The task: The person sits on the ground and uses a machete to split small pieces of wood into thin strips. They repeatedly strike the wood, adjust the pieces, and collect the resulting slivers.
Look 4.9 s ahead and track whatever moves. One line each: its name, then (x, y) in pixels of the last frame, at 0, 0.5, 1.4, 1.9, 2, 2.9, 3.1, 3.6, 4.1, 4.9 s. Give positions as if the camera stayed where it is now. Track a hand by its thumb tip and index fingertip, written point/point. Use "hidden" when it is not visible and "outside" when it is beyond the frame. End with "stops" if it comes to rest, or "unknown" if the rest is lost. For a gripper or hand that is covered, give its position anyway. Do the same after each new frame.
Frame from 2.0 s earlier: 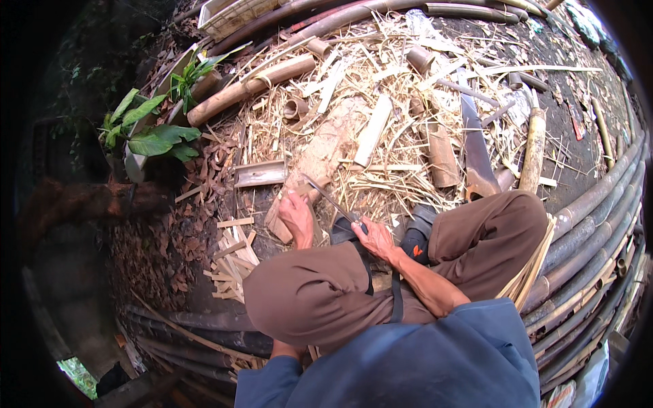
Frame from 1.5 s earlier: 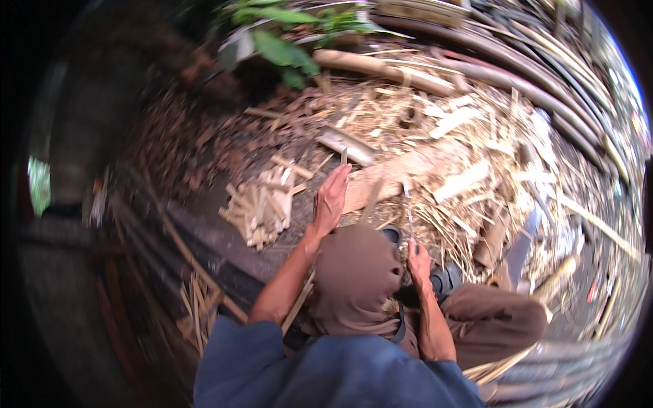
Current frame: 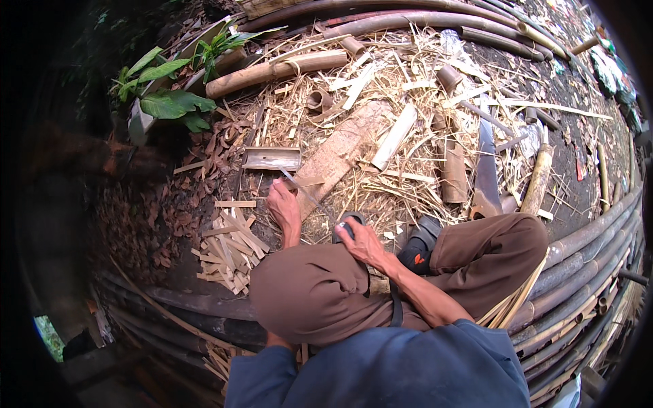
machete: (316, 202) (347, 190) (330, 194) (383, 142) (370, 138) (344, 152) (346, 153) (346, 156) (346, 160) (337, 141)
flat bamboo strip: (300, 183) (279, 161) (294, 198) (311, 204) (295, 196) (320, 160) (333, 164) (344, 169) (345, 170) (346, 160)
left hand: (276, 180)/(280, 179) (299, 177)/(295, 167) (298, 226)/(304, 213) (304, 233)/(312, 221) (297, 228)/(305, 217) (305, 154)/(325, 153) (316, 155)/(336, 160) (340, 162)/(348, 163) (337, 159)/(350, 161) (336, 154)/(348, 159)
right hand: (341, 228)/(346, 227) (360, 215)/(369, 219) (368, 212)/(380, 200) (387, 173)/(399, 174) (390, 167)/(401, 174) (357, 188)/(357, 164) (359, 175)/(352, 176) (359, 170)/(356, 192) (357, 172)/(354, 193) (349, 174)/(346, 156)

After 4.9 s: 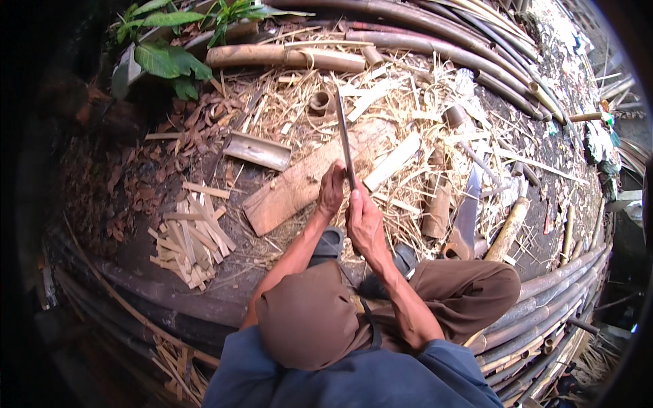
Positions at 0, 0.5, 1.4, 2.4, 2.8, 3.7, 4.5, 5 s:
machete: (348, 155) (332, 156) (346, 167) (335, 181) (333, 182) (355, 204) (325, 206) (326, 203)
flat bamboo strip: (342, 173) (324, 176) (347, 155) (341, 163) (338, 164) (279, 131) (321, 194) (302, 180)
left hand: (337, 166)/(346, 173) (303, 175)/(307, 162) (356, 150)/(353, 142) (353, 145)/(347, 142) (346, 147)/(340, 145) (246, 119)/(246, 128) (291, 184)/(293, 191) (283, 173)/(286, 175)
right hand: (354, 194)/(353, 173) (351, 195)/(355, 174) (349, 187)/(353, 181) (341, 195)/(345, 188) (339, 200)/(345, 196) (356, 239)/(365, 219) (335, 235)/(340, 239) (331, 230)/(336, 232)

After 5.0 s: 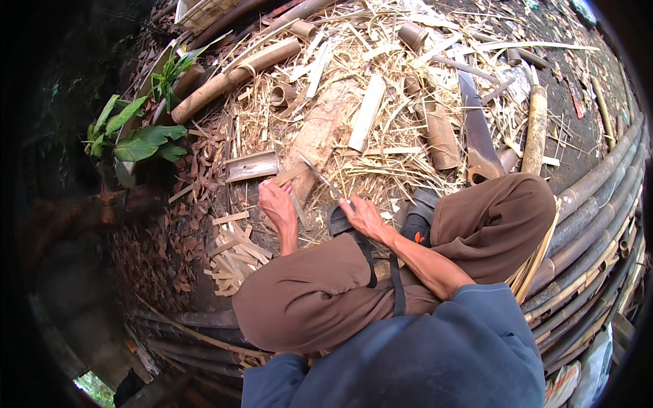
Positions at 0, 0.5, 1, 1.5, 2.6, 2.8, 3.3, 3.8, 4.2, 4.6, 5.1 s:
machete: (326, 183) (334, 179) (321, 183) (342, 171) (350, 151) (347, 173) (342, 176) (290, 196) (339, 185) (329, 149) (314, 152)
flat bamboo strip: (289, 175) (294, 172) (297, 172) (278, 143) (218, 245) hidden hidden hidden hidden hidden hidden
split bamboo strip: (299, 209) (299, 209) (299, 209) (299, 209) (299, 209) (299, 209) (259, 163) (296, 178) (296, 177) (303, 161) (321, 159)
left hand: (267, 179)/(275, 178) (270, 177)/(278, 177) (278, 177)/(282, 175) (297, 158)/(297, 151) (245, 240)/(237, 235) (291, 181)/(277, 179) (240, 174)/(241, 171) (271, 188)/(279, 191) (272, 180)/(275, 176) (285, 155)/(298, 147) (307, 153)/(318, 161)
right hand: (341, 206)/(350, 205) (346, 199)/(357, 205) (341, 204)/(350, 206) (355, 191)/(360, 198) (366, 176)/(375, 184) (359, 199)/(370, 205) (353, 201)/(367, 206) (318, 214)/(333, 214) (350, 207)/(361, 213) (345, 183)/(347, 158) (327, 161)/(331, 182)

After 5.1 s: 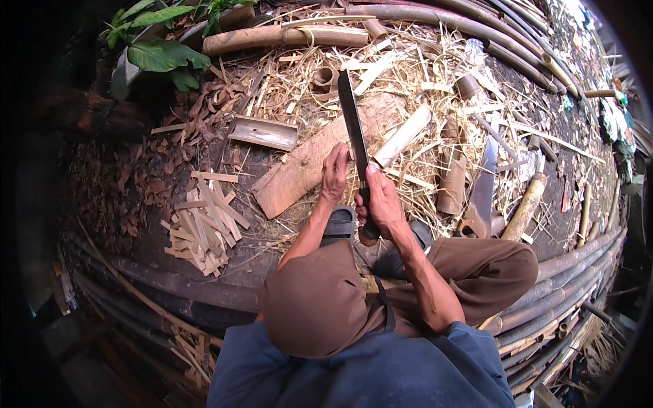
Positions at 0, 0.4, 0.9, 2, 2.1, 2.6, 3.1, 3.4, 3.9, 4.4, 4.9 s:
machete: (359, 151) (360, 151) (359, 146) (369, 127) (350, 135) (347, 141) (366, 170) (362, 173) (406, 195) (356, 181) (350, 158)
split bamboo strip: (347, 158) (348, 159) (350, 158) (367, 150) (354, 155) (346, 157) (359, 161) (357, 165) (329, 150) (323, 120) (344, 128)
left hand: (343, 148)/(347, 160) (346, 148)/(349, 160) (347, 148)/(351, 158) (361, 143)/(367, 142) (341, 149)/(349, 139) (324, 144)/(326, 132) (357, 165)/(358, 156) (355, 172)/(355, 164) (322, 133)/(325, 129) (323, 121)/(319, 98) (348, 114)/(337, 117)
right hand: (370, 166)/(361, 187) (372, 168)/(362, 187) (368, 172)/(359, 159) (376, 170)/(375, 153) (367, 174)/(366, 155) (363, 169)/(362, 161) (361, 185)/(357, 159) (362, 188)/(360, 174) (433, 222)/(429, 204) (377, 222)/(374, 204) (360, 181)/(355, 177)

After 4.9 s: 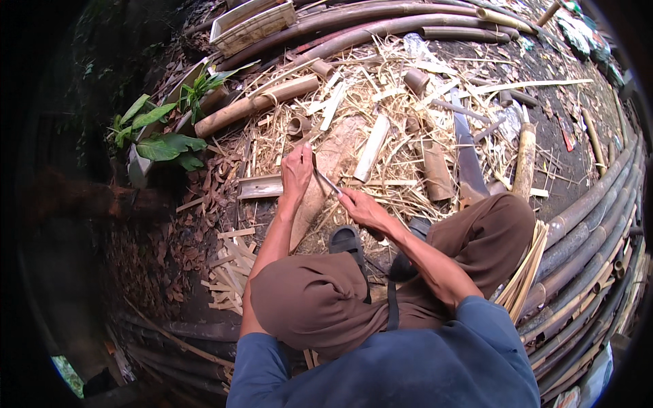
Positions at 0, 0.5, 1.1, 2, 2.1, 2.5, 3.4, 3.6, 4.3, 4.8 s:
machete: (329, 183) (341, 176) (343, 173) (342, 181) (343, 182) (344, 188) (340, 186) (336, 201) (333, 221) (338, 213)
split bamboo strip: (312, 161) (322, 168) (323, 159) (320, 164) (322, 161) (324, 173) (298, 194) (300, 203) (297, 211) (244, 238)
left hand: (311, 149)/(306, 154) (333, 144)/(326, 148) (329, 144)/(322, 149) (328, 147)/(325, 149) (329, 147)/(328, 150) (335, 146)/(331, 152) (270, 182)/(271, 175) (270, 205)/(273, 202) (279, 211)/(284, 210) (220, 260)/(220, 260)
right hand: (341, 198)/(340, 197) (354, 194)/(353, 190) (359, 193)/(357, 188) (360, 196)/(358, 185) (359, 199)/(355, 188) (359, 209)/(358, 196) (355, 214)/(361, 201) (349, 227)/(354, 211) (344, 237)/(350, 236) (352, 233)/(360, 235)

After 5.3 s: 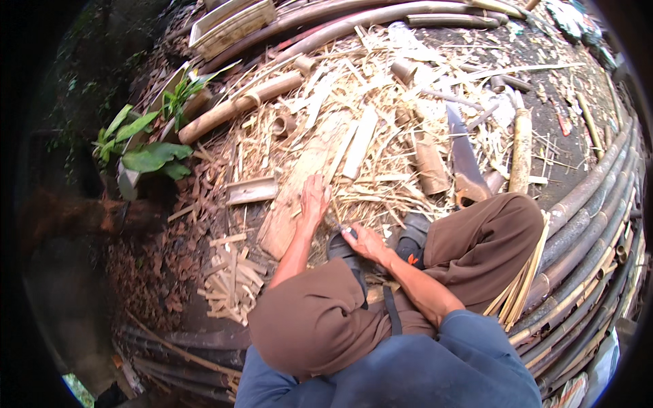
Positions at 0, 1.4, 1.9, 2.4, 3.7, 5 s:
machete: (337, 216) (340, 169) (333, 171) (327, 200) (332, 174) (297, 167)
pale bamboo strip: (341, 151) hidden hidden (219, 287) hidden hidden
wide curved bamboo slab: (360, 142) (360, 142) (360, 142) (360, 142) (280, 187) (298, 181)
left hand: (322, 186)/(319, 177) (345, 280)/(345, 274) (334, 254)/(334, 248) (230, 278)/(229, 278) (284, 177)/(280, 175) (300, 181)/(297, 174)
right hand: (345, 233)/(352, 230) (355, 190)/(358, 202) (350, 203)/(351, 208) (338, 221)/(344, 224) (350, 203)/(356, 205) (318, 200)/(322, 194)

